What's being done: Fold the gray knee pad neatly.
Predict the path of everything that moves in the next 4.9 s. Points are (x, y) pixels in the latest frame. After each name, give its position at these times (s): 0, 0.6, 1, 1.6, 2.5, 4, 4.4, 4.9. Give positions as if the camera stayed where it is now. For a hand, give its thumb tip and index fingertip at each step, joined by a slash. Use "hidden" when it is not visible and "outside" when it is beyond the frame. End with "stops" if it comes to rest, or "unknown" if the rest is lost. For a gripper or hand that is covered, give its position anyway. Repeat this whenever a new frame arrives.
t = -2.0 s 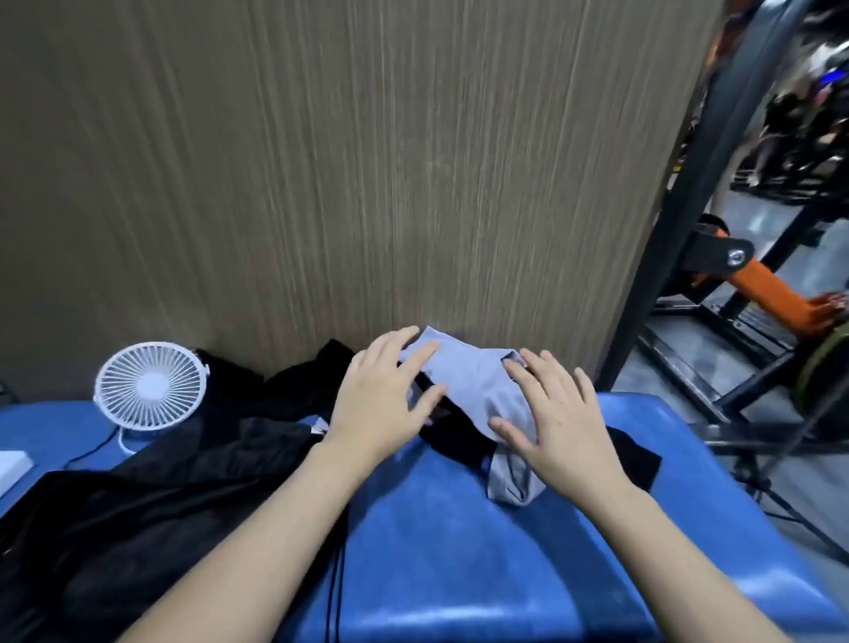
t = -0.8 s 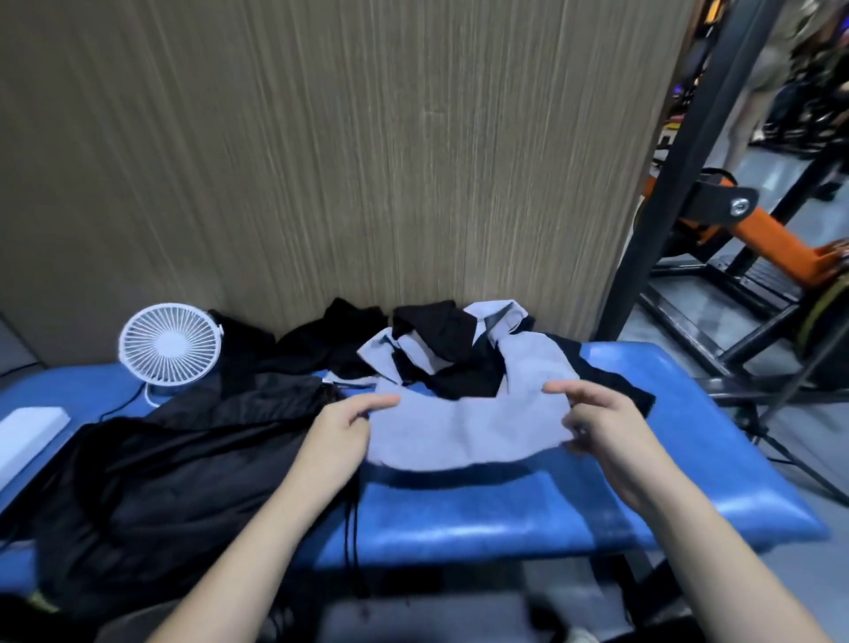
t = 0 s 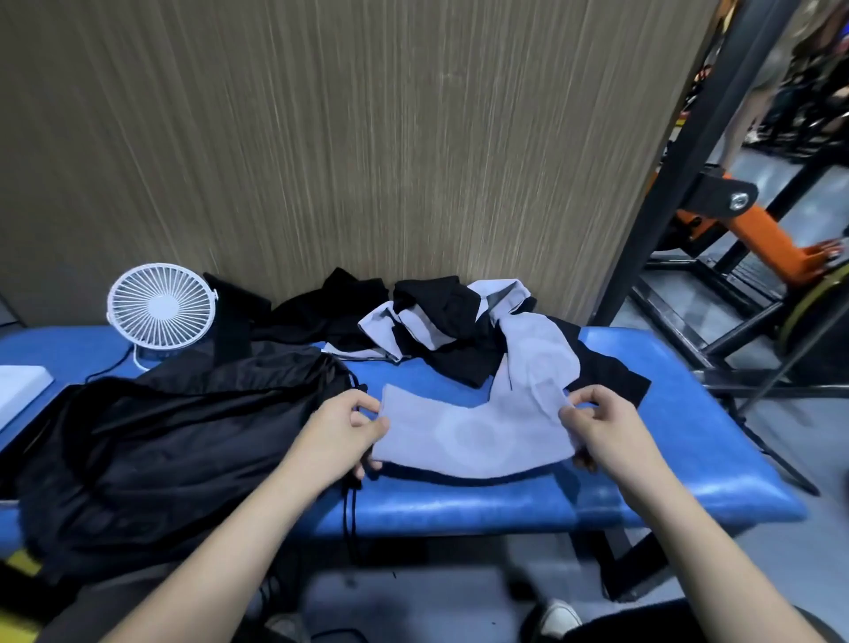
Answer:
gray knee pad: (475, 437) (426, 454) (437, 452) (443, 456) (440, 445) stops
gray knee pad: (536, 355) (536, 355) (536, 355) (536, 355) (539, 353) (612, 411) (658, 440) (641, 434)
left hand: (383, 419)/(379, 414) (397, 424)/(395, 449) (401, 455)/(387, 453) (414, 452)/(416, 407) (432, 423)/(440, 412) (537, 429)/(558, 398) (548, 399)/(534, 391) (543, 402)/(521, 402)
right hand: (565, 411)/(568, 414) (437, 433)/(430, 426) (470, 470)/(461, 424) (463, 473)/(454, 438) (524, 397)/(514, 397) (666, 467)/(639, 448) (713, 453)/(681, 426) (723, 444)/(719, 416)

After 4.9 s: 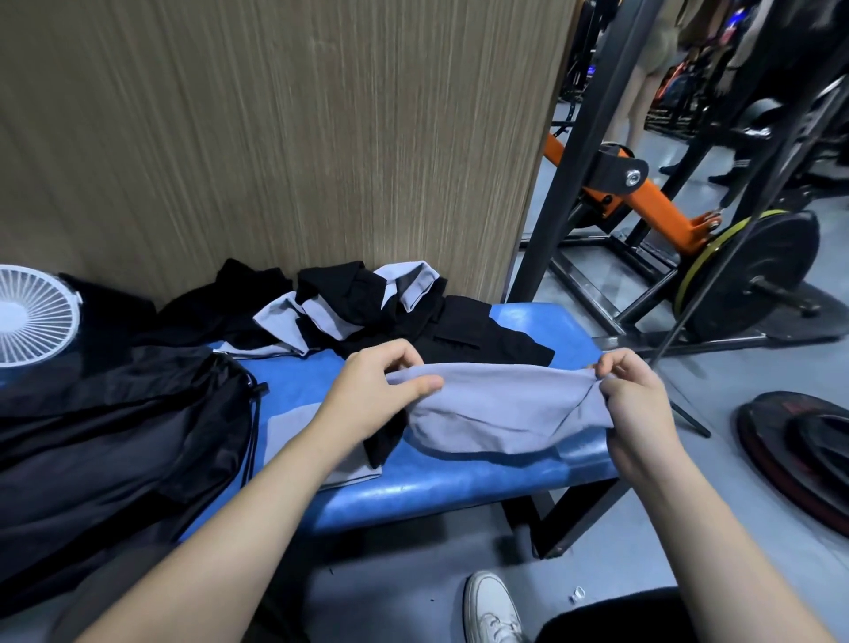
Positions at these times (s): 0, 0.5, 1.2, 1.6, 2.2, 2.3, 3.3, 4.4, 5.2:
gray knee pad: (501, 406) (505, 400) (495, 436) (526, 420) (502, 422) (498, 428) (503, 430) (486, 430) (449, 431)
black brace with strap: (387, 431) (391, 448) (435, 377) (456, 368) stops
left hand: (439, 381)/(417, 384) (446, 374)/(450, 364) (428, 420)/(431, 409) (475, 414)/(471, 395) (446, 416)/(437, 392) (439, 425)/(433, 398) (437, 429)/(439, 403) (416, 420)/(429, 406) (401, 402)/(420, 384)
right hand: (605, 403)/(599, 378) (624, 383)/(597, 381) (584, 408)/(570, 396) (606, 407)/(590, 387) (596, 413)/(574, 393) (584, 419)/(567, 397) (589, 437)/(590, 411) (555, 387)/(538, 378) (419, 410)/(422, 394)

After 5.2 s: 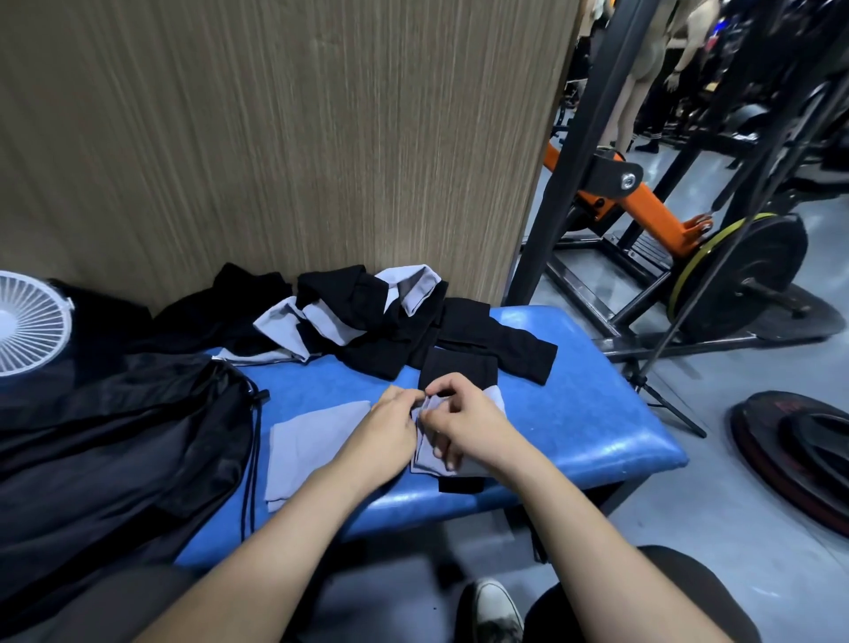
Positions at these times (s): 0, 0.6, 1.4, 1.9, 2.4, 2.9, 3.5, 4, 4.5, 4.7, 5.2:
gray knee pad: (458, 437) (466, 434) (468, 443) (474, 445) (462, 403) (322, 440) (323, 445) (326, 446) (319, 447) (306, 457) (306, 457)
left hand: (407, 408)/(425, 390) (430, 424)/(436, 386) (430, 430)/(436, 394) (450, 434)/(448, 393) (418, 389)/(421, 359) (282, 435)/(305, 408) (306, 426)/(308, 402) (319, 452)/(315, 392) (317, 400)/(317, 375) (304, 360)/(299, 343) (302, 345)/(288, 333)
right hand: (426, 416)/(428, 399) (504, 401)/(494, 380) (500, 407)/(493, 395) (497, 448)/(501, 400) (496, 387)/(502, 340) (360, 425)/(350, 399) (346, 430)/(348, 400) (331, 469)/(328, 408) (327, 450)/(327, 396) (340, 432)/(341, 388) (365, 414)/(367, 377)

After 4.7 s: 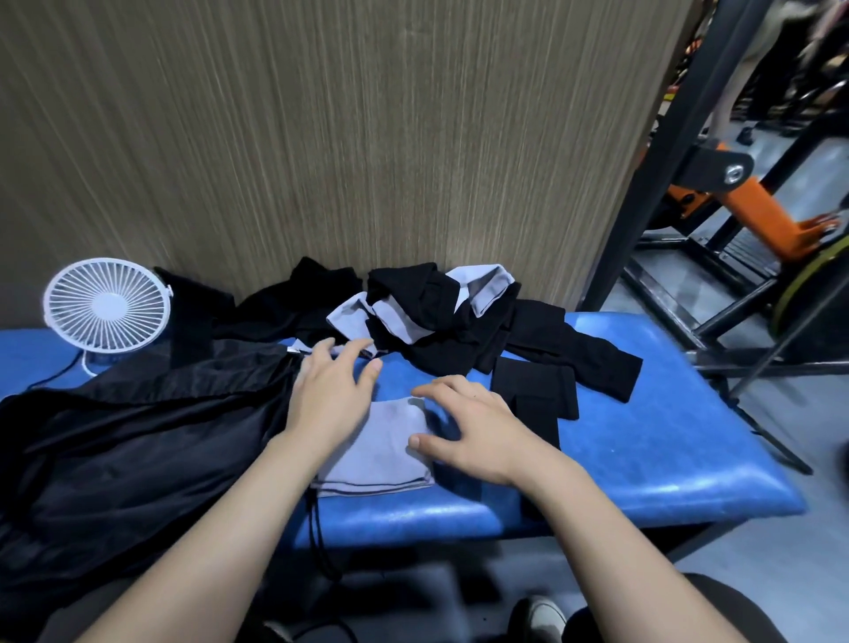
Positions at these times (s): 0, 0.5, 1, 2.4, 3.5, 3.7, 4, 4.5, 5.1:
gray knee pad: (350, 317) (359, 317) (358, 345) (343, 371) (442, 411) (421, 417) (405, 432) (400, 441) (347, 443)
left hand: (374, 358)/(369, 340) (373, 343)/(359, 330) (340, 389)/(349, 363) (232, 402)/(272, 387) (357, 390)/(391, 378) (337, 401)/(364, 398) (338, 435)/(354, 411) (341, 441)/(355, 410) (325, 434)/(337, 398)
right hand: (408, 436)/(410, 389) (435, 419)/(437, 380) (384, 382)/(382, 322) (428, 367)/(415, 354) (514, 401)/(497, 398) (498, 404)/(479, 397) (485, 415)/(467, 401) (488, 413)/(471, 404) (359, 408)/(353, 393)

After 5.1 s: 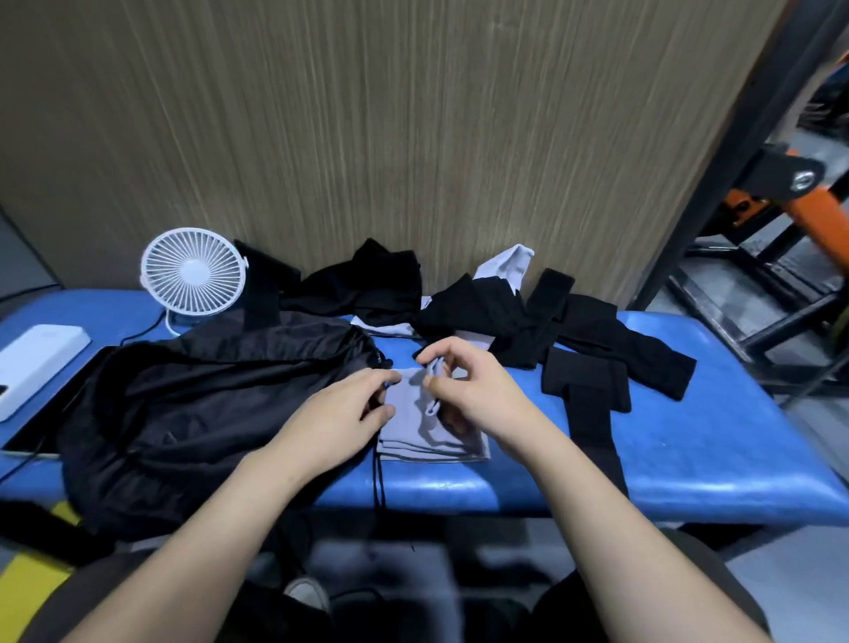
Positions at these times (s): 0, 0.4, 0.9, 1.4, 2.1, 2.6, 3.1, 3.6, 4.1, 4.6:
gray knee pad: (422, 408) (402, 417) (433, 410) (425, 405) (431, 414) (437, 416) (450, 424) stops
black knee sleeve: (471, 306) (471, 306) (471, 306) (471, 306) (471, 306) (471, 306) (471, 306) (465, 300) (504, 291) (637, 349)
left hand: (391, 403)/(402, 370) (391, 390)/(398, 381) (412, 399)/(393, 404) (389, 393)/(380, 392) (420, 415)/(418, 364) (431, 415)/(422, 366) (447, 371)/(439, 345) (481, 375)/(485, 348) (484, 380)/(481, 343) (497, 377)/(490, 340)
right hand: (428, 379)/(423, 365) (414, 399)/(400, 382) (477, 388)/(456, 377) (447, 408)/(441, 386) (435, 450)/(442, 376) (438, 451)/(443, 376) (483, 347)/(487, 331) (499, 332)/(490, 314) (536, 326)/(542, 310) (635, 361)/(663, 363)

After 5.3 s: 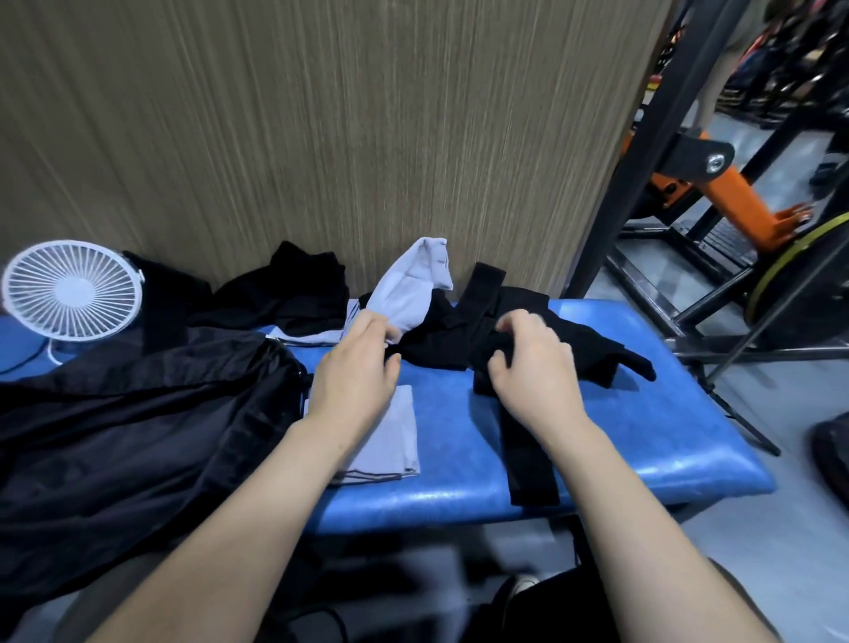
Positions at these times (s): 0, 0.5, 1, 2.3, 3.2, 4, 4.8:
gray knee pad: (405, 292) (341, 310) (254, 348) (277, 382) (394, 458) (340, 464) (256, 460)
left hand: (393, 352)/(392, 338) (318, 359)/(345, 331) (248, 382)/(272, 356) (245, 404)/(275, 394) (286, 437)/(333, 447) (316, 426)/(324, 396) (279, 408)/(305, 374)
right hand: (504, 354)/(501, 331) (391, 367)/(391, 289) (376, 353)/(366, 307) (453, 356)/(435, 347) (486, 432)/(486, 411) (447, 384)/(440, 375) (314, 398)/(310, 381)

